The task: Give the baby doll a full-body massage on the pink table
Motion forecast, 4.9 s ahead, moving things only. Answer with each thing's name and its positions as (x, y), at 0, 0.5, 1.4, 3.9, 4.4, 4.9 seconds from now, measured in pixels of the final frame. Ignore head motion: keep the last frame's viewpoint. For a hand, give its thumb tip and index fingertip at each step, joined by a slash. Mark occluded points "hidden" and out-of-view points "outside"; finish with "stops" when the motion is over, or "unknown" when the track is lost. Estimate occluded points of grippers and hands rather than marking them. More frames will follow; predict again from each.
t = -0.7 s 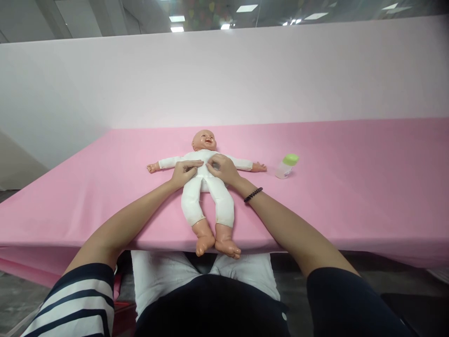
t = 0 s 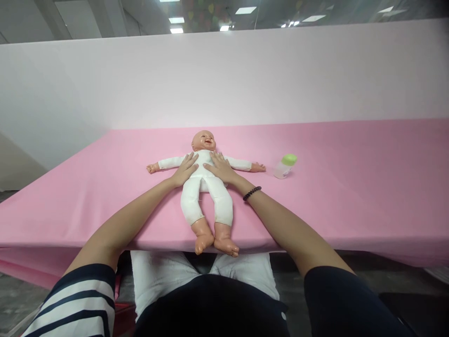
left hand: (197, 165)/(198, 155) (194, 164)/(194, 166) (187, 163)/(185, 156) (190, 165)/(196, 158) (177, 152)/(169, 148) (176, 154)/(170, 153)
right hand: (202, 164)/(209, 153) (213, 161)/(210, 162) (219, 158)/(222, 156) (216, 164)/(210, 159) (233, 147)/(240, 143) (236, 152)/(244, 147)

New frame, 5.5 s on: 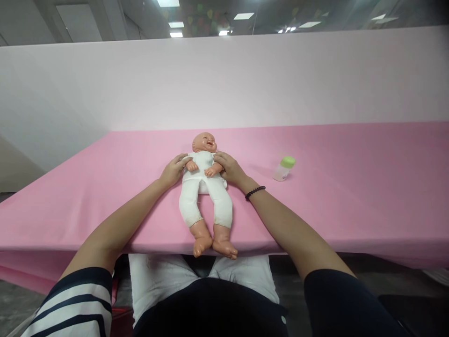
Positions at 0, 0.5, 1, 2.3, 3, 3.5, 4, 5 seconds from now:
left hand: (187, 167)/(192, 159) (173, 155)/(169, 155) (176, 157)/(169, 153) (174, 154)/(168, 151) (185, 163)/(185, 154) (172, 156)/(174, 157) (182, 162)/(180, 152) (170, 156)/(171, 155)
right hand: (216, 168)/(212, 163) (234, 153)/(241, 149) (231, 152)/(240, 147) (234, 150)/(239, 147) (217, 160)/(216, 152) (235, 152)/(234, 154) (218, 159)/(220, 152) unknown

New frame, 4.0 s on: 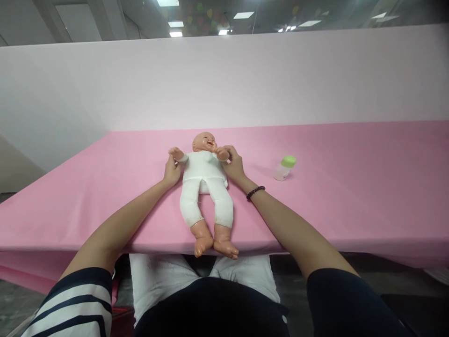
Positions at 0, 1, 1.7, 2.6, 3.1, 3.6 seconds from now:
left hand: (183, 162)/(180, 152) (171, 155)/(171, 155) (185, 167)/(189, 158) unknown

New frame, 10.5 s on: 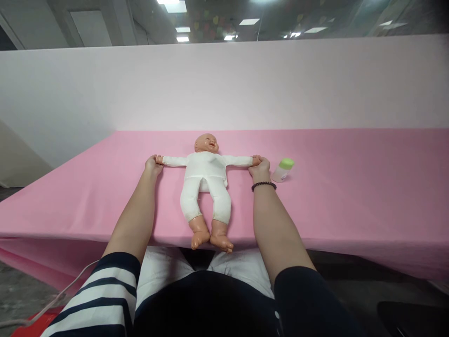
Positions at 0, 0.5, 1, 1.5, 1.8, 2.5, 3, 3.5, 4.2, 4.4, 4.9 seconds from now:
left hand: (159, 155)/(155, 155) (159, 156)/(156, 154) (181, 152)/(171, 144) (184, 157)/(182, 150) (184, 156)/(183, 153) (181, 164)/(180, 156) (176, 170)/(182, 166) (188, 153)/(182, 146) (184, 156)/(183, 153) (183, 153)/(178, 148) (179, 169)/(180, 166)
right hand: (257, 157)/(260, 157) (256, 155)/(258, 158) (231, 149)/(239, 143) (226, 156)/(228, 146) (226, 156)/(227, 148) (235, 160)/(233, 152) (235, 174)/(231, 170) (230, 150)/(235, 147) (228, 154)/(227, 151) (230, 156)/(227, 146) (234, 170)/(229, 169)

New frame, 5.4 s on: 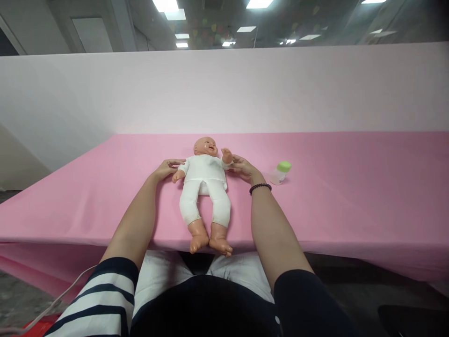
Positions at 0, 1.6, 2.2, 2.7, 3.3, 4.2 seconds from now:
right hand: (229, 169)/(224, 157) (228, 169)/(225, 160) (228, 174)/(223, 166) (224, 157)/(231, 151) (222, 160)/(224, 157) (250, 153)/(248, 153)

